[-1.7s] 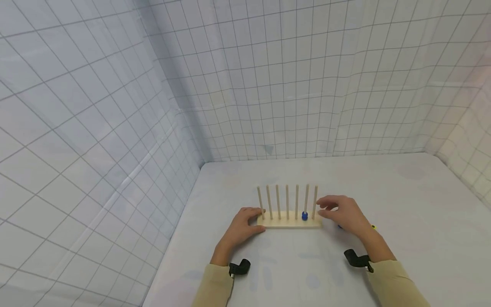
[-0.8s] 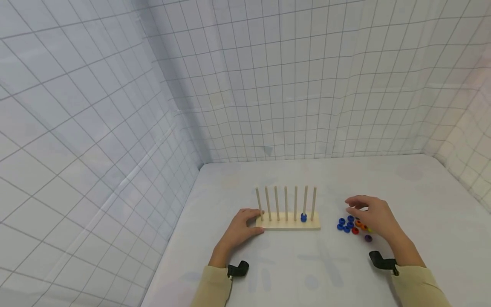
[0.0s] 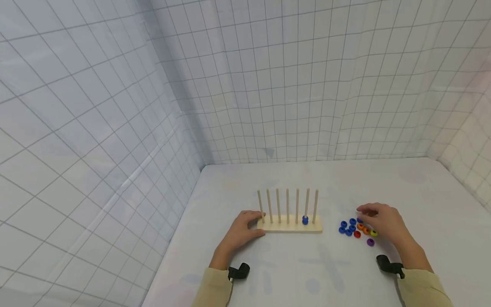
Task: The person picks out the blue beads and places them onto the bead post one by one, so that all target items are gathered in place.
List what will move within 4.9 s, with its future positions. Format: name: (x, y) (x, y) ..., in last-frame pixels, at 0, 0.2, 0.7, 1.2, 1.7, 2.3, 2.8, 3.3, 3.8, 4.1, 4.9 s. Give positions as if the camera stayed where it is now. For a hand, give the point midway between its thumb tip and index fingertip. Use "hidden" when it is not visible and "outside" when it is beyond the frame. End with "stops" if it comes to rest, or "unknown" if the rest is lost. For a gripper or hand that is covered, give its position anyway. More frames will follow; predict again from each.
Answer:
blue bead: (359, 220) (359, 220) (360, 220) (361, 218) (362, 214) (360, 210) (356, 211) (353, 209) (352, 205) (350, 202) (343, 198)
right hand: (349, 214) (349, 215) (350, 218) (350, 218) (352, 214) (348, 211) (345, 211) (343, 209) (341, 206) (339, 203) (332, 198)

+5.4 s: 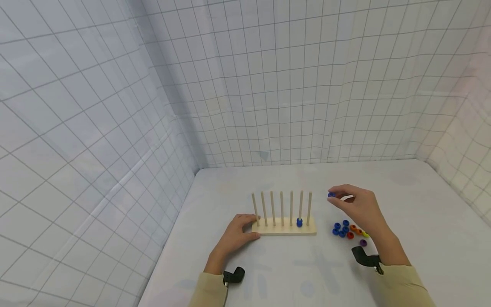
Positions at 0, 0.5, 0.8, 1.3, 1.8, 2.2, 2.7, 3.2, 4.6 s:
blue bead: (331, 194) (327, 192) (324, 189) (315, 187) (308, 187) (304, 188) (303, 190) (302, 192) (302, 196)
right hand: (320, 195) (316, 192) (313, 190) (304, 188) (297, 188) (293, 189) (291, 191) (292, 192) (291, 197)

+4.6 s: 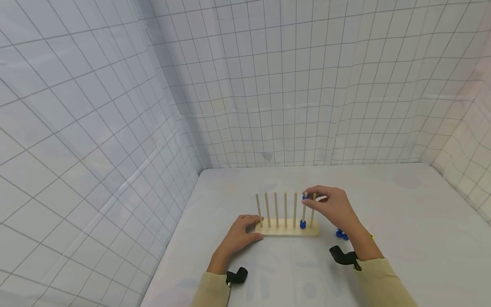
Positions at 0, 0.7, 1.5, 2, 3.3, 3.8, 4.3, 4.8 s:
blue bead: (305, 197) (305, 199) (304, 201) (304, 204) (304, 208) (303, 210) stops
right hand: (294, 198) (295, 201) (295, 203) (294, 205) (294, 210) (294, 211) stops

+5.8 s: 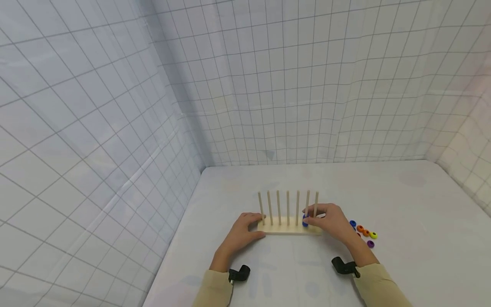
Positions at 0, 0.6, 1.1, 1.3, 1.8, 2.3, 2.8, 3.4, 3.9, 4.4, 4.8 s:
right hand: (295, 218) (304, 217) (320, 214) (326, 213) (334, 214) (339, 217) (338, 218) (340, 221) (340, 219) stops

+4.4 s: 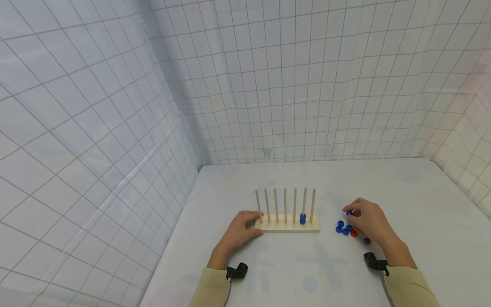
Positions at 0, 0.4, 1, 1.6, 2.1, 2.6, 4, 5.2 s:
blue bead: (349, 213) (348, 212) (347, 212) (346, 208) (343, 203) (340, 198) (328, 188) (310, 186)
right hand: (338, 214) (336, 213) (335, 212) (334, 209) (331, 204) (327, 200) (315, 189) (297, 187)

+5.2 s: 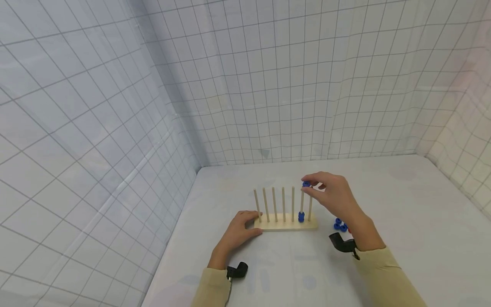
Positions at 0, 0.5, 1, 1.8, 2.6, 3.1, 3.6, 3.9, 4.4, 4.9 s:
blue bead: (307, 184) (303, 185) (304, 187) (303, 189) (303, 192) (303, 195) (302, 199) (302, 201) (302, 205) (302, 208)
right hand: (295, 185) (291, 187) (292, 189) (291, 192) (292, 194) (292, 197) (291, 201) (291, 203) (291, 207) (291, 208)

